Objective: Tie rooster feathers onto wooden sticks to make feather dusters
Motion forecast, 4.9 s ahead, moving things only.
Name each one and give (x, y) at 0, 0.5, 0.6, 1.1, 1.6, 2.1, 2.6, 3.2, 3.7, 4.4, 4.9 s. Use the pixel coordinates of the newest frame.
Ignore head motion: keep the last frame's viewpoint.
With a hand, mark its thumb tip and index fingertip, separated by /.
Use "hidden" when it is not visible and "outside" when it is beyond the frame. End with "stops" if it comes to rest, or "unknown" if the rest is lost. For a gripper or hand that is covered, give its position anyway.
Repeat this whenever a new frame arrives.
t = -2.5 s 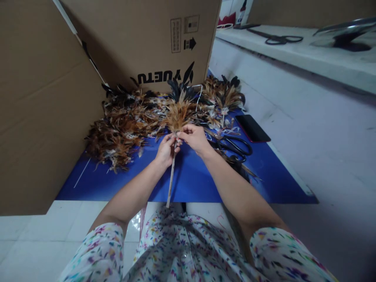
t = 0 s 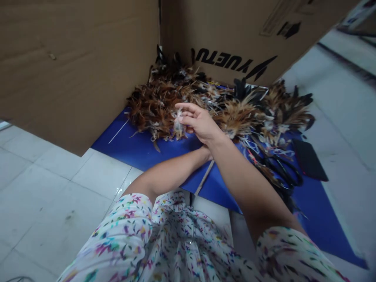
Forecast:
feather duster on wooden stick: (235, 123) (234, 120) (233, 119) (236, 120) (248, 124) (252, 125) (253, 127) (256, 127) (257, 128) (263, 131) (261, 132)
small brown and white feather tuft: (179, 122) (229, 140) (226, 144) (253, 133) (249, 134) hidden hidden hidden hidden hidden hidden
right hand: (178, 120)/(175, 111) (237, 139)/(236, 137) (233, 147)/(232, 144) (252, 140)/(248, 138) (244, 137)/(247, 140) (242, 138)/(247, 143) (238, 141)/(245, 143) (243, 138)/(245, 140) (246, 135)/(243, 142) (246, 132)/(248, 141) (251, 135)/(247, 144)

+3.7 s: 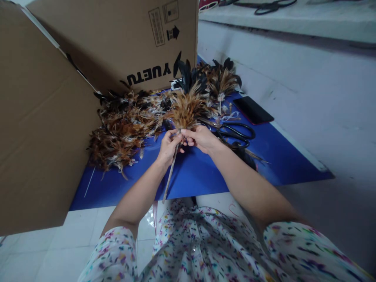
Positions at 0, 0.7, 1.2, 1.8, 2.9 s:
left hand: (186, 134)/(179, 132) (190, 136)/(184, 134) (181, 131)/(192, 140) stops

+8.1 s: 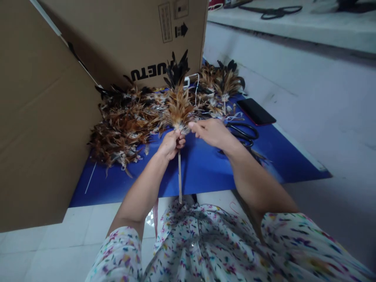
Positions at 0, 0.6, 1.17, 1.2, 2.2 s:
feather duster on wooden stick: (179, 118) (179, 111) (190, 107) (190, 107) (189, 114)
left hand: (181, 129)/(181, 134) (184, 129)/(181, 133) (176, 125)/(189, 135) (176, 125)/(190, 135) (185, 131)/(193, 138)
right hand: (189, 124)/(195, 135) (167, 119)/(172, 125) (180, 110)/(172, 123) (180, 110)/(173, 123) (180, 115)/(171, 131)

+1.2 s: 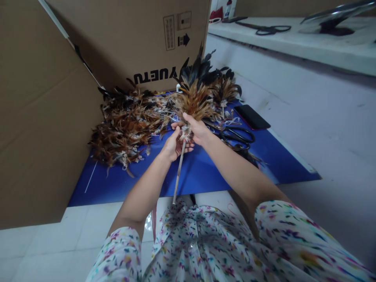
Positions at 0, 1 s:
left hand: (178, 127)/(191, 136) (187, 133)/(194, 139)

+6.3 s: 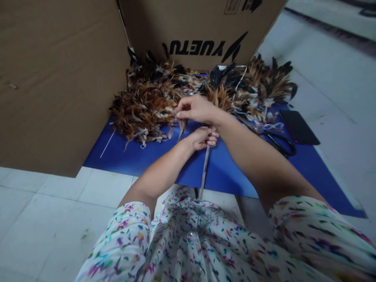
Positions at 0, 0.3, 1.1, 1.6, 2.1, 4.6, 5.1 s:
feather duster on wooden stick: (219, 103) (217, 117) (222, 112) (223, 109) (222, 114) hidden (217, 116)
small brown feather tuft: (180, 121) (223, 106) (220, 118) (220, 118) hidden hidden hidden
golden feather tuft with gray base: hidden hidden hidden hidden hidden (188, 79) (239, 106)
left hand: (217, 130)/(213, 129) (218, 126)/(217, 130) (221, 123)/(223, 132) (224, 128)/(224, 133) (220, 127)/(222, 131) unknown
right hand: (177, 116)/(176, 116) (226, 107)/(226, 105) (225, 126)/(225, 126) (221, 127)/(222, 125) (225, 100)/(226, 98) (182, 97)/(187, 95) (233, 106)/(238, 111)

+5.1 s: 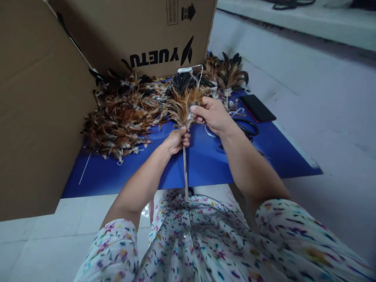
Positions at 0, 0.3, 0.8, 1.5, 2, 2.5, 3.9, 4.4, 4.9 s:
feather duster on wooden stick: (183, 118) (184, 118) (188, 122) (190, 124) (189, 125) (188, 118) (194, 108) stops
golden feather tuft with gray base: (193, 106) (190, 111) (187, 116) (185, 121) (185, 122) hidden hidden hidden hidden
left hand: (188, 127)/(188, 132) (191, 129)/(190, 133) (194, 128)/(193, 133) (193, 130)/(193, 134) (193, 129)/(193, 134) (189, 128)/(191, 133) (184, 120)/(194, 126) (187, 120)/(192, 128) (194, 122)/(190, 131)
right hand: (187, 108)/(195, 110) (188, 120)/(189, 116) (191, 124)/(186, 124) (189, 126)/(181, 127) (189, 124)/(182, 128) (191, 115)/(182, 109) unknown

